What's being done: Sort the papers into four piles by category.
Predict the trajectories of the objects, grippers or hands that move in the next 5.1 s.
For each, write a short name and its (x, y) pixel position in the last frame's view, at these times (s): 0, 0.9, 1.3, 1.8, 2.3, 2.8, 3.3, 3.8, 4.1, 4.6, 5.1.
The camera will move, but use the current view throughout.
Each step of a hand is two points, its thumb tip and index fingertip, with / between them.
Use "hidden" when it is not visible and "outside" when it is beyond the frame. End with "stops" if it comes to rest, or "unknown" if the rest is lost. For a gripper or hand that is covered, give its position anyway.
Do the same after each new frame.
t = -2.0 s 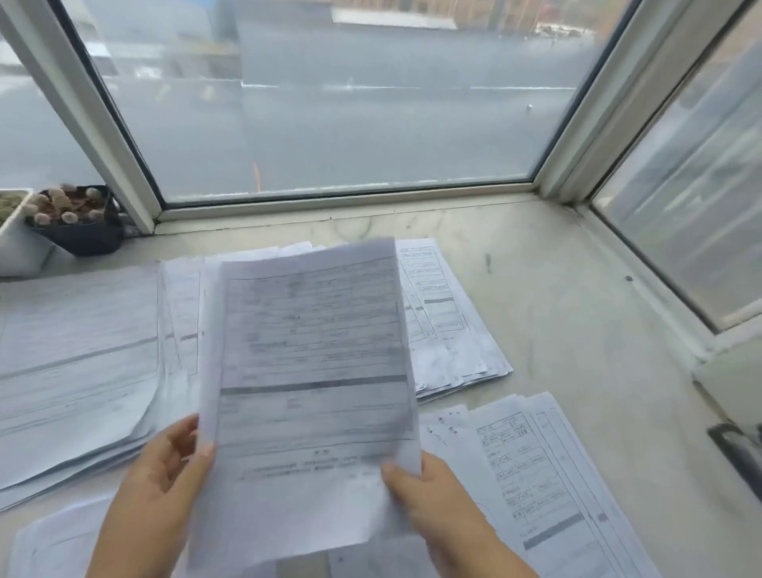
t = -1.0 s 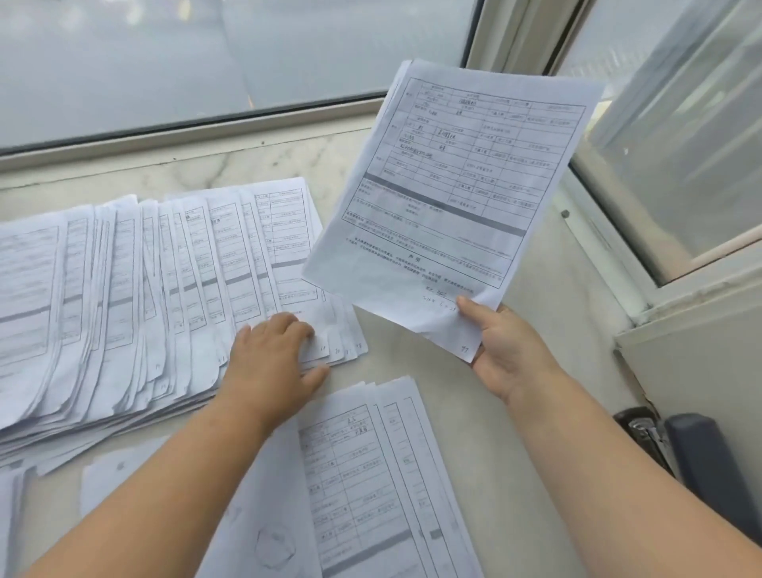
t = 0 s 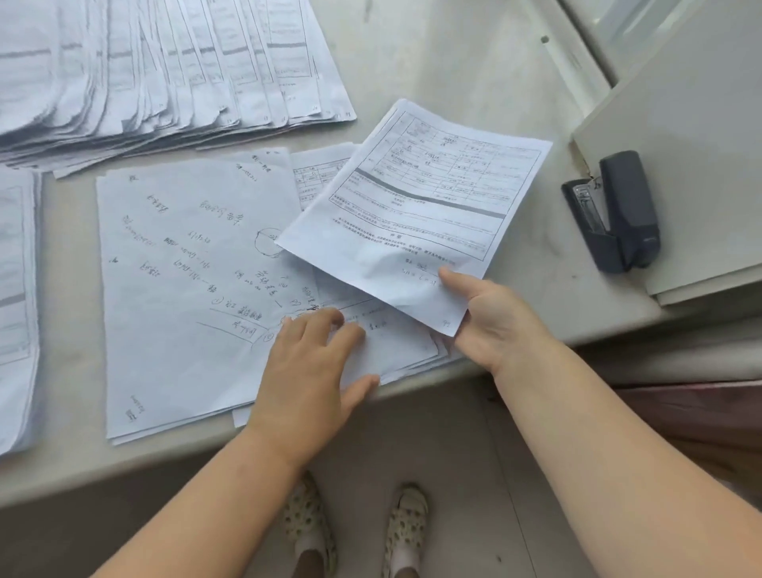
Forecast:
printed form with grey band: (419, 212) (344, 238) (361, 267) (343, 257) (340, 256) (350, 260) (335, 243) stops
sheet with handwritten scribbles: (202, 286) (138, 260) (230, 264) (215, 278) (206, 277) (219, 285) (242, 287) stops
filled-in printed form: (14, 304) (14, 304) (14, 304) (14, 304) (14, 304) (14, 304) (14, 304) (14, 304) (14, 304) (122, 299) (119, 302)
left hand: (374, 377)/(354, 340) (140, 359)/(137, 349) (239, 393)/(260, 332) (236, 385)/(258, 332) (233, 373)/(257, 328) (242, 387)/(265, 330) (149, 460)/(164, 413) outside outside outside outside
right hand: (430, 276)/(420, 264) (418, 299)/(390, 281) (385, 329)/(372, 325) (379, 286)/(430, 303) (369, 281)/(427, 302) (389, 324)/(394, 334) (326, 341)/(320, 353) (36, 384)/(56, 377) (16, 429)/(38, 369) (21, 415)/(8, 377) outside

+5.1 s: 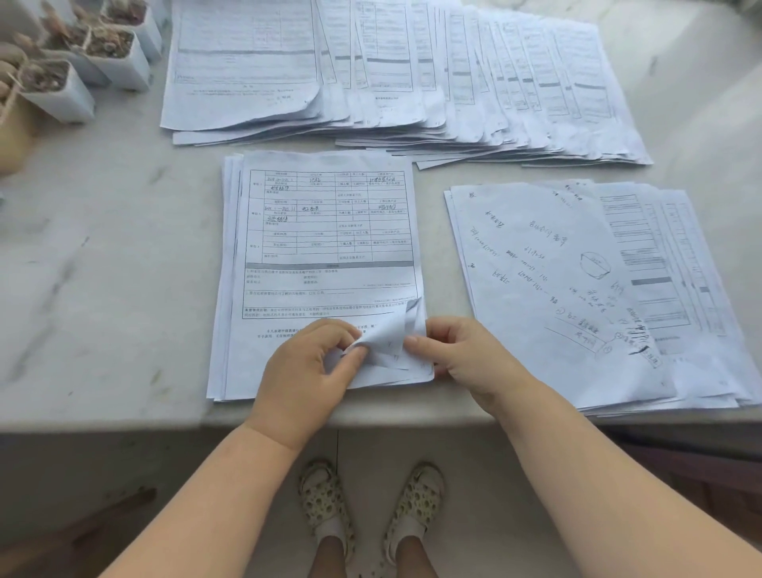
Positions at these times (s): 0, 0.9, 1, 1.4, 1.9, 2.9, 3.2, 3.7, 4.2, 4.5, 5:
filled-in printed form: (327, 268) (326, 269) (326, 266) (340, 267) outside outside outside outside (338, 27) (370, 30) (366, 14)
left hand: (364, 347)/(357, 359) (350, 346)/(343, 360) (346, 340)/(332, 360) (359, 305)/(372, 314) (326, 114)/(326, 80) (306, 83)/(309, 55) (335, 98)/(320, 71) (266, 79)/(268, 78) (243, 43)/(243, 23) (305, 120)/(327, 95) (327, 125)/(323, 98)
right hand: (400, 343)/(395, 343) (399, 325)/(419, 353) (449, 301)/(455, 315) (451, 324)/(452, 325) (608, 74)/(624, 47) (372, 51)/(362, 37) (363, 39)/(353, 23) (433, 50)/(420, 33) (399, 90)/(389, 89) (370, 97)/(384, 110) (451, 116)/(451, 121)

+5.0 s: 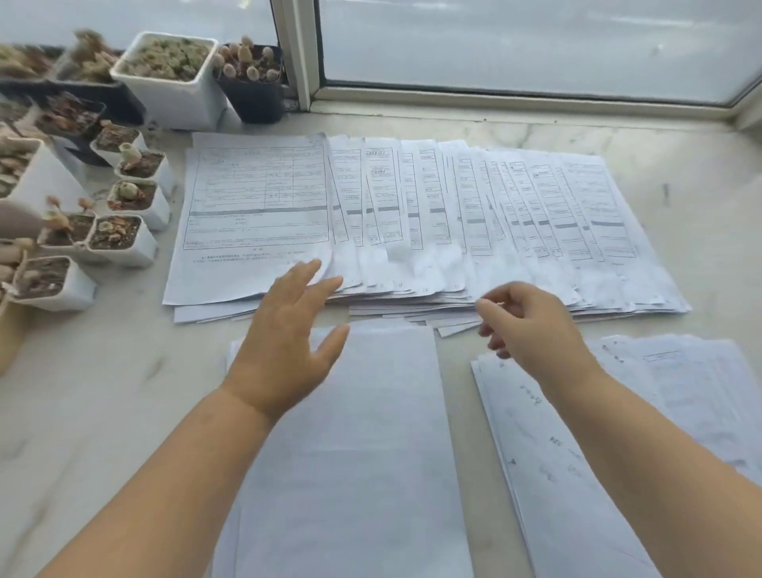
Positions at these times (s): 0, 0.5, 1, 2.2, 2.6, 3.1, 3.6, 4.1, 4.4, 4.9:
blank white sheet: (351, 459) (351, 459) (339, 439) (343, 433) (344, 426) (358, 427) outside (675, 163) (614, 167) (615, 171)
left hand: (344, 325)/(337, 284) outside outside outside outside outside (595, 348)/(599, 311) (647, 307)/(625, 272) (669, 310)/(625, 269) (648, 312)/(626, 275)
right hand: (480, 304)/(480, 306) outside outside outside (467, 547)/(455, 569) (482, 575)/outside outside (718, 230)/(720, 214) (695, 235)/(681, 223) (704, 232)/(681, 218)

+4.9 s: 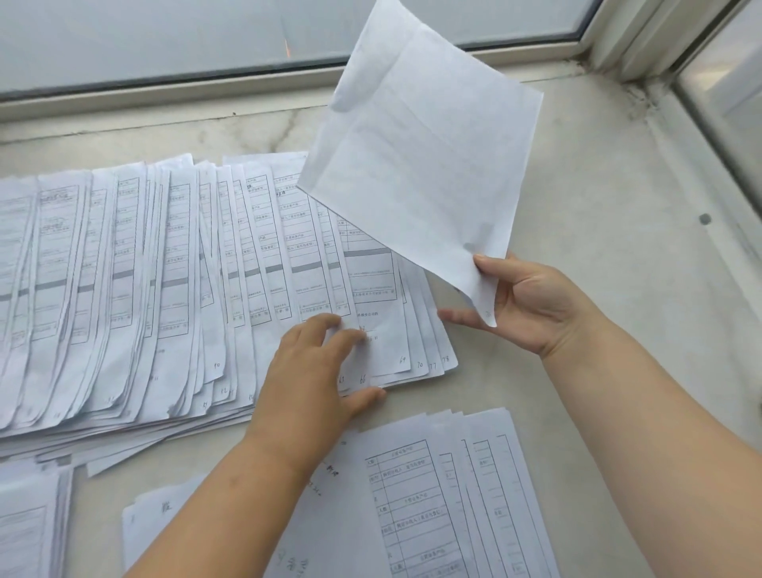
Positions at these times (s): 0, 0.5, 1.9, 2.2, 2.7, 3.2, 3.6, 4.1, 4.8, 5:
blank white sheet: (429, 155) (369, 175) (408, 254) (408, 255) (405, 256) (405, 270) (397, 267) (409, 271) (349, 276) (422, 258)
left hand: (385, 388)/(370, 332) (390, 387)/(369, 333) (351, 389)/(350, 341) (365, 376)/(348, 341) (340, 343)/(344, 349) (345, 367)/(345, 343) (286, 361)/(300, 300) (312, 390)/(346, 336) (241, 345)/(237, 300) (317, 373)/(345, 323)
right hand: (465, 261)/(449, 236) (433, 285)/(409, 261) (397, 297)/(422, 260) (402, 318)/(395, 341) (384, 305)/(407, 339) (416, 303)/(395, 303) (419, 307)/(417, 253) (414, 327)/(421, 280) (426, 303)/(424, 316) (437, 300)/(434, 311)

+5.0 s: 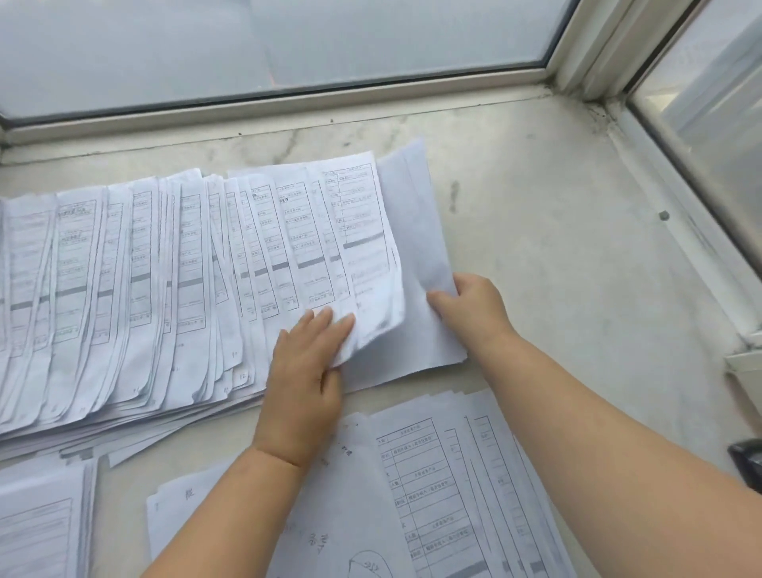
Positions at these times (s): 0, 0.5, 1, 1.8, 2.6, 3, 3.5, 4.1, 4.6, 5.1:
sheet with handwritten scribbles: (327, 512) (327, 512) (327, 512) (327, 512) (327, 512) (327, 512) (327, 512) (327, 512) (327, 512) outside
printed form with sparse entries: (40, 524) (40, 524) (40, 524) outside outside outside outside (670, 491) (524, 522) (670, 499)
left hand: (330, 359)/(353, 313) (279, 437)/(301, 399) outside outside outside outside outside outside outside outside
right hand: (434, 293)/(432, 303) (384, 423)/(370, 429) outside outside outside outside outside outside outside outside

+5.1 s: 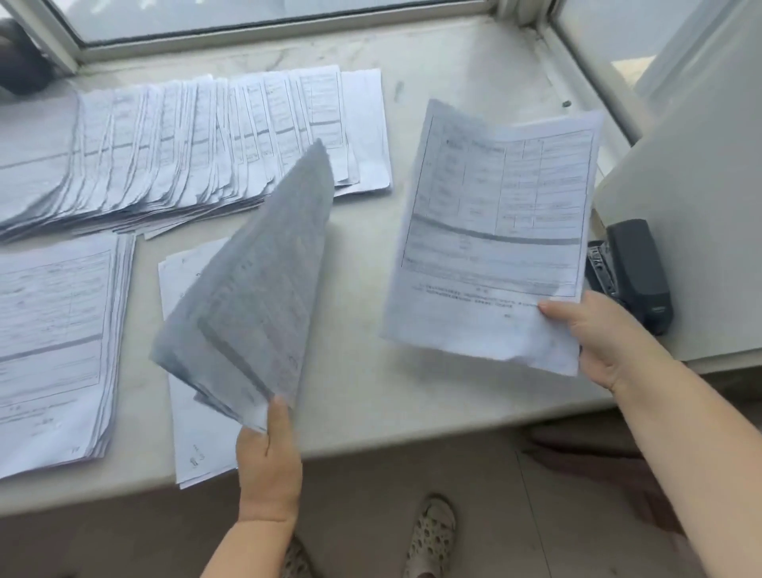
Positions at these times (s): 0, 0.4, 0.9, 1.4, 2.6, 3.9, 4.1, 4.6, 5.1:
sheet with handwritten scribbles: (196, 393) (235, 343) (259, 337) (267, 331) stops
printed form with sparse entries: (494, 238) (392, 326) (449, 306) (399, 328) hidden hidden hidden hidden hidden
printed form with handwritten entries: (54, 352) (54, 352) (54, 352) (54, 352) (134, 345) (128, 343) (132, 342) (128, 341) (140, 339)
left hand: (281, 383)/(299, 400) (311, 402)/(310, 359) (341, 455)/(344, 392) (204, 428)/(217, 385) outside/(44, 433) outside outside/(36, 409) outside/(20, 415) outside/(19, 392)
right hand: (533, 307)/(518, 289) (451, 364)/(430, 357) (435, 355)/(424, 356) (289, 361)/(283, 374) (79, 405)/(92, 415) (82, 392)/(73, 422) (83, 396)/(72, 412) (33, 387)/(26, 401) (72, 402)/(88, 402)

